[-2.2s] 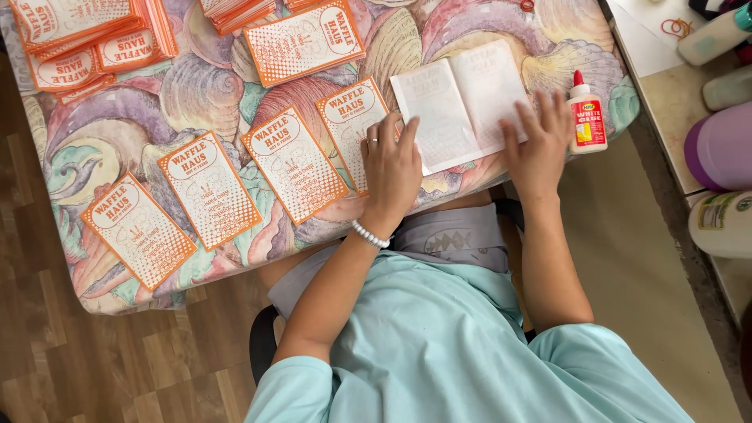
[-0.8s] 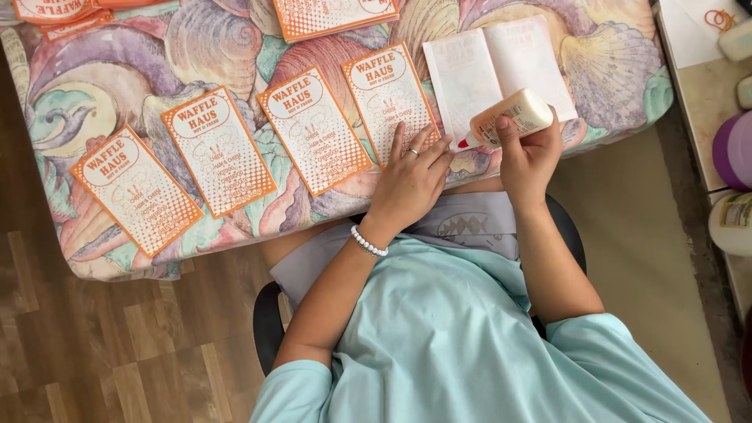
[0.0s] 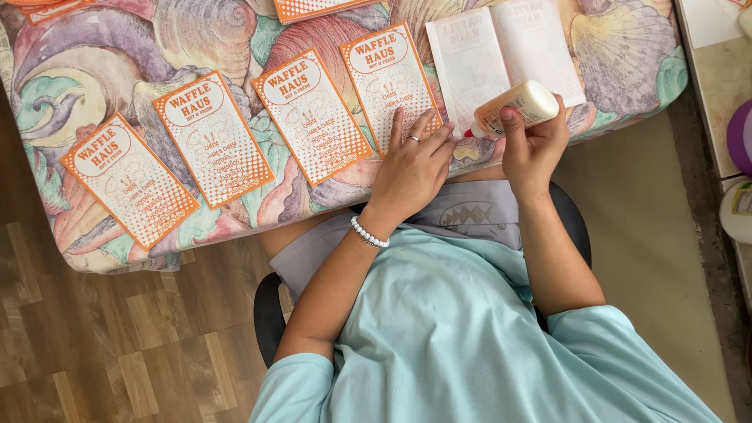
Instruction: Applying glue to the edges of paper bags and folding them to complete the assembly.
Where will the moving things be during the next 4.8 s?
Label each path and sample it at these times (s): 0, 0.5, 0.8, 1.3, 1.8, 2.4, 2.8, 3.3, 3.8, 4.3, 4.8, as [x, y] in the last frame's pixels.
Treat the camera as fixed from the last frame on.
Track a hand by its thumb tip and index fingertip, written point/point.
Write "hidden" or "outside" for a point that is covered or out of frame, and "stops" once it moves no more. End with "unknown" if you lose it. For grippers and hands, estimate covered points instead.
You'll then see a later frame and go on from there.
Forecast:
white glue bottle with red tip: [513, 110] [527, 109] [551, 102] [591, 92] [631, 85] [666, 76] [530, 98] [500, 91] [486, 64] [473, 32] [453, 11]
right hand: [508, 112]/[525, 99] [522, 109]/[541, 97] [547, 99]/[562, 95] [591, 86]/[604, 85] [635, 78]/[648, 74] [676, 70]/[687, 67] [532, 97]/[546, 90] [493, 89]/[510, 88] [478, 59]/[498, 61] [466, 22]/[483, 13] outside/[502, 8]

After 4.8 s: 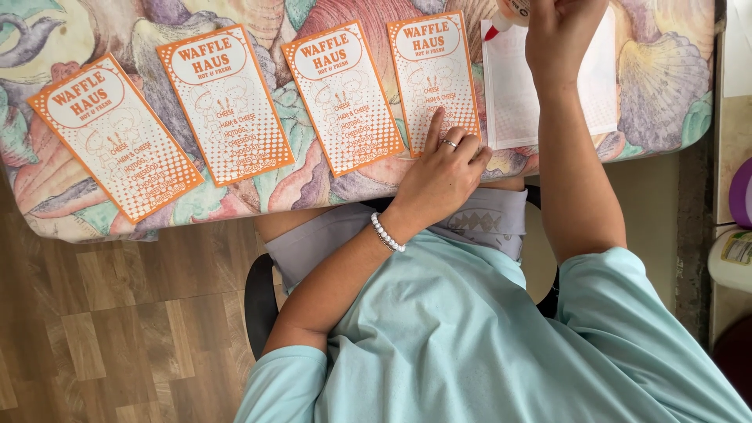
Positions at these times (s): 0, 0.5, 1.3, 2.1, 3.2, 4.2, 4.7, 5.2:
white glue bottle with red tip: [512, 11] outside [717, 106] [673, 88] [689, 96] [716, 104] stops
orange and white Waffle Haus paper bag: [549, 78] [549, 78] [549, 78] [549, 78] [530, 86] [554, 82] [565, 66] [584, 63]
orange and white Waffle Haus paper bag: [435, 82] [435, 82] [416, 81] stops
left hand: [478, 162]/[481, 156] [478, 157]/[478, 156] [433, 148]/[435, 101] [494, 166]/[475, 112] [534, 64]/outside [456, 106]/[483, 66] [455, 107]/[474, 72] [536, 108]/[559, 92]
right hand: outside/[565, 19] outside [714, 113]/[713, 98] [691, 79]/[655, 76] [669, 96]/[686, 109] [515, 148]/[519, 100] [537, 133]/[544, 110] [632, 128]/[680, 136]

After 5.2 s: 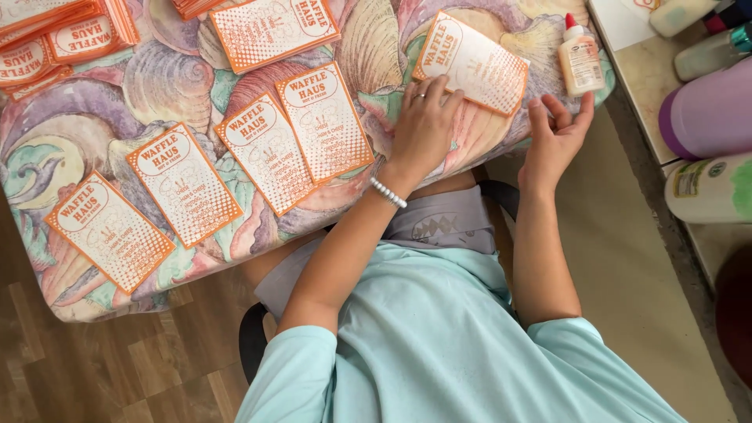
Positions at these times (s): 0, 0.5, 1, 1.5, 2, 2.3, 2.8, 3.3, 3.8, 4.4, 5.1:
white glue bottle with red tip: [580, 60] [575, 50] [573, 45] [579, 61] stops
orange and white Waffle Haus paper bag: [471, 63] [469, 68] [467, 67] [469, 70] [493, 122] [464, 145] [447, 154] [438, 191] [428, 194] [401, 180] [400, 184]
left hand: [445, 111]/[459, 93] [497, 133]/[497, 94] [506, 144]/[510, 99] [497, 115]/[491, 111] [451, 114]/[461, 108] [430, 140]/[433, 133] [421, 141]/[420, 139] [398, 159]/[393, 161] [385, 169]/[381, 172] [350, 146]/[349, 149] [363, 163]/[361, 160]
right hand: [536, 102]/[592, 95] [550, 51]/[570, 39] [563, 41]/[556, 36] [557, 99]/[560, 97] [521, 151]/[642, 55] [458, 133]/[513, 72] [466, 138]/[514, 76] [471, 175]/[573, 82] [466, 160]/[574, 80] [466, 147]/[463, 124] [469, 182]/[496, 121]

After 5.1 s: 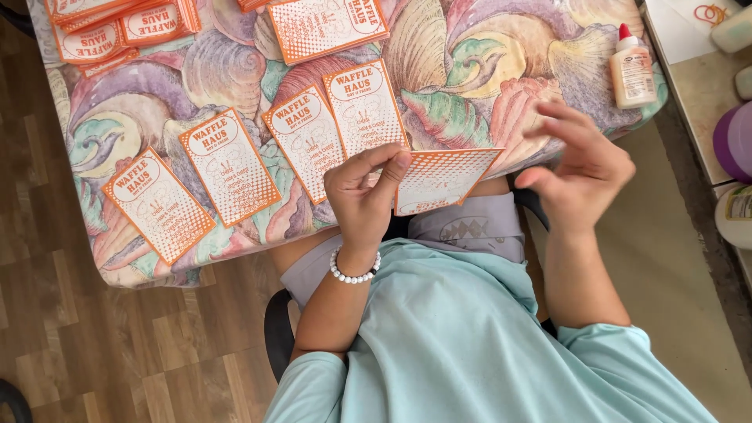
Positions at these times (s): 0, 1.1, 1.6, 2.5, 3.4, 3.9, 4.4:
orange and white Waffle Haus paper bag: [442, 179] [452, 167] [445, 162] [464, 159] [447, 156] [430, 159] [441, 161]
left hand: [406, 155]/[404, 152] [456, 152]/[456, 144] [426, 144]/[423, 135] [375, 150]/[365, 150] [354, 150]/[345, 150] [382, 143]/[376, 139] [367, 144]/[389, 140]
right hand: [509, 183]/[542, 124] [457, 150]/[463, 150] [455, 151]/[457, 147] [527, 139]/[581, 85] [543, 110]/[607, 46] [414, 134]/[428, 133] [424, 136]/[437, 140]

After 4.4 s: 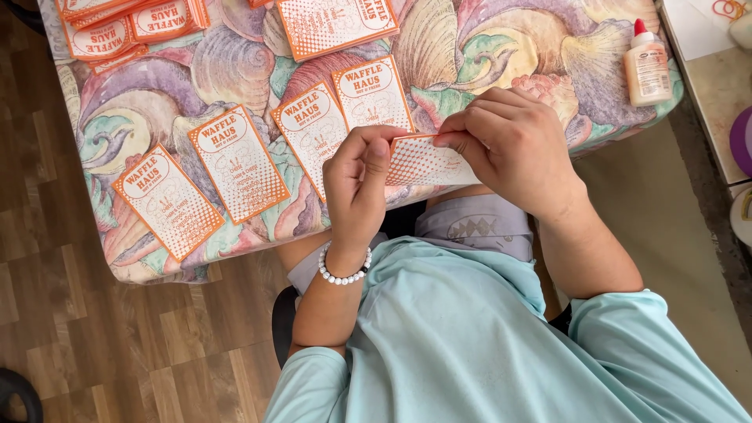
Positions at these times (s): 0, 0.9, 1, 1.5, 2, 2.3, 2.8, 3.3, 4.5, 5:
white glue bottle with red tip: [647, 68] [647, 68] [647, 68] [647, 68] [648, 59] [649, 57] [646, 66] [646, 66] [639, 76] [643, 98]
orange and white Waffle Haus paper bag: [452, 159] [438, 147] [436, 126] [484, 90] [539, 53] stops
orange and white Waffle Haus paper bag: [376, 110] [376, 110] [376, 110] [376, 110] [379, 110] [375, 105] [388, 110] [388, 110] [388, 107] [392, 105]
left hand: [381, 141]/[402, 137] [380, 121]/[380, 123] [381, 106]/[381, 106] [510, 142]/[509, 139] [391, 168]/[386, 156] [397, 151]/[396, 153] [533, 153]/[535, 110] [532, 152]/[528, 108] [439, 155]/[428, 141] [449, 117]/[444, 125]
right hand: [438, 133]/[451, 137] [584, 101]/[589, 98] [624, 83]/[618, 98] [511, 108]/[544, 66] [622, 15]/[621, 25] [618, 65]/[661, 50] [540, 101]/[562, 110] [548, 95]/[574, 106] [660, 73]/[652, 78] [652, 101]/[656, 99]

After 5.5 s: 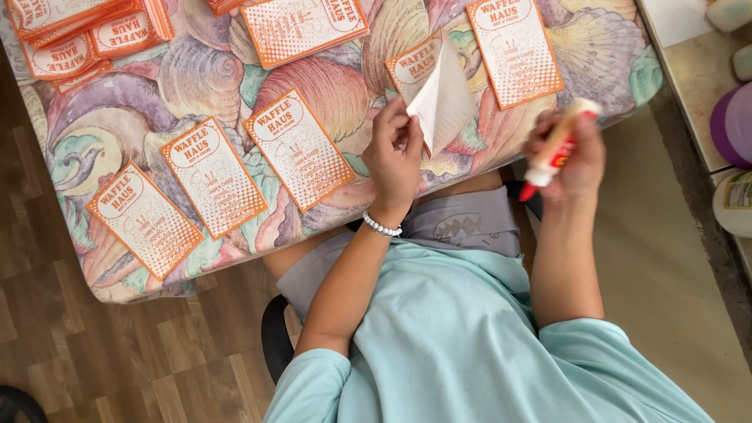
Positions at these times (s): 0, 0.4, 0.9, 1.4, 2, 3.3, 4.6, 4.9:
white glue bottle with red tip: [559, 147] [457, 166] [451, 182] [485, 145] [455, 124] [411, 140] [453, 121] [479, 107]
orange and white Waffle Haus paper bag: [431, 92] [413, 109] [401, 93] [412, 91] stops
left hand: [410, 121]/[399, 102] [379, 153]/[376, 139] [374, 165]/[356, 139] [374, 183]/[384, 153] [372, 190]/[380, 160] [373, 190]/[381, 171] stops
right hand: [583, 120]/[554, 119] [431, 183]/[434, 149] [443, 194]/[451, 170] [468, 162]/[476, 132] [456, 114]/[474, 102] [388, 152]/[410, 124] [431, 118]/[462, 108] [460, 101]/[491, 92]

